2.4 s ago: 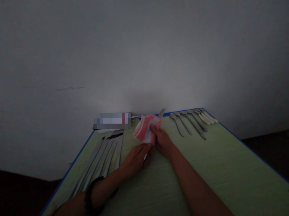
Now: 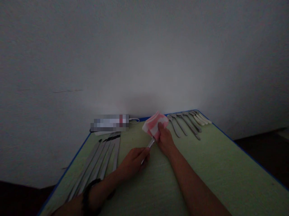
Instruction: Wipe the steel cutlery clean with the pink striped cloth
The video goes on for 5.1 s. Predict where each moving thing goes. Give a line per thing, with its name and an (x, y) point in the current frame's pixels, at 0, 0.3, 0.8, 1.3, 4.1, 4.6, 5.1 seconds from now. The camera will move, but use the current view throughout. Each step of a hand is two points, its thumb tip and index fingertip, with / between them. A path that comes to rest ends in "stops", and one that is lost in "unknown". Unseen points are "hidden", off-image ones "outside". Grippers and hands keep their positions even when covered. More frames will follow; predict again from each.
pink and white striped cloth: (155, 125) (149, 126) (149, 127) (161, 127) (168, 126) (154, 129) (148, 130)
left hand: (150, 148)/(147, 163) (149, 146)/(148, 159) (148, 144)/(150, 157) (147, 145)/(152, 153) (152, 155)/(149, 163) (153, 154)/(156, 154) (151, 147)/(151, 161)
right hand: (160, 123)/(154, 126) (158, 122)/(150, 123) (157, 124)/(154, 121) (160, 124)/(155, 122) (172, 121)/(164, 123) (160, 124)/(152, 128) (156, 125)/(151, 132)

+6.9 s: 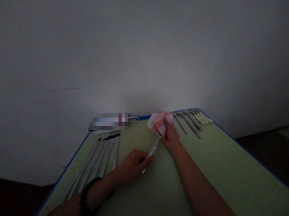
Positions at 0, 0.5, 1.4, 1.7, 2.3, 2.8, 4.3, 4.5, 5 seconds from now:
steel table knife: (158, 141) (158, 141) (158, 141) (158, 141) (158, 141) (158, 142) (161, 142) (157, 143) (149, 143)
pink and white striped cloth: (160, 123) (160, 123) (160, 123) (160, 123) (160, 123) (159, 123) (170, 122) (165, 122) (149, 128)
left hand: (154, 157)/(144, 169) (154, 158)/(144, 168) (154, 158)/(143, 168) (154, 159)/(143, 169) (153, 159)/(143, 169) (154, 158)/(143, 169) (152, 157)/(150, 171) (152, 154)/(149, 168) (150, 149)/(146, 161)
right hand: (165, 119)/(162, 119) (165, 119)/(162, 118) (164, 119)/(161, 118) (164, 119)/(161, 117) (165, 119)/(161, 118) (164, 119)/(161, 118) (177, 118)/(168, 117) (172, 119)/(165, 120) (159, 123)/(153, 130)

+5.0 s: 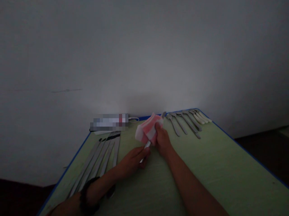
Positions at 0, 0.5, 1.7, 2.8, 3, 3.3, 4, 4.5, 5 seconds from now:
steel table knife: (149, 143) (152, 141) (148, 138) (161, 140) (161, 140) (150, 142) (160, 140) (146, 142) (160, 137)
pink and white striped cloth: (149, 128) hidden (142, 131) (170, 121) (168, 122) (151, 128) (171, 120) (145, 130) hidden
left hand: (150, 149)/(146, 161) (150, 149)/(145, 164) (149, 145)/(144, 162) (151, 154)/(147, 166) (151, 153)/(147, 165) (149, 146)/(146, 158) (149, 150)/(144, 163) (146, 143)/(143, 157) (147, 145)/(153, 146)

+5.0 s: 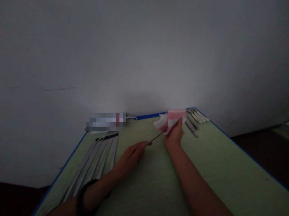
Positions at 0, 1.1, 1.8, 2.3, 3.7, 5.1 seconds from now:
steel table knife: (158, 136) (154, 139) (146, 143) (153, 143) (154, 142) (156, 138)
pink and white striped cloth: hidden (159, 124) (148, 129) (156, 125) (158, 126) (162, 122)
left hand: (145, 144)/(151, 145) (147, 146)/(148, 155) (145, 143)/(143, 156) (147, 157)/(153, 159) (150, 154)/(152, 162) (148, 150)/(148, 158)

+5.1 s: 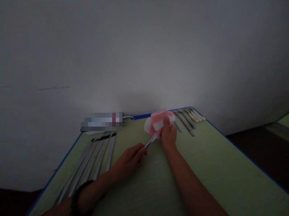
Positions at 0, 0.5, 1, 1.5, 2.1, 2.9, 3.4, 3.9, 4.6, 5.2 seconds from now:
steel table knife: (154, 138) (156, 139) (142, 140) (154, 140) (155, 142) (149, 143) (155, 143) (157, 142) (155, 141) (153, 138)
pink and white striped cloth: (159, 122) (166, 120) (141, 130) (161, 122) (166, 122) (154, 127) (168, 123) (164, 123) (159, 124) hidden
left hand: (146, 150)/(146, 158) (146, 153)/(146, 161) (143, 145)/(145, 151) (146, 151)/(145, 161) (144, 148)/(152, 153) (146, 151)/(146, 154) (145, 152)/(146, 161) (144, 152)/(144, 167) (148, 164)/(156, 163) (144, 152)/(144, 165)
right hand: (167, 118)/(162, 131) (176, 117)/(166, 125) (149, 126)/(145, 141) (170, 118)/(163, 131) (174, 117)/(166, 121) (162, 121)/(155, 135) (177, 119)/(166, 125) unknown

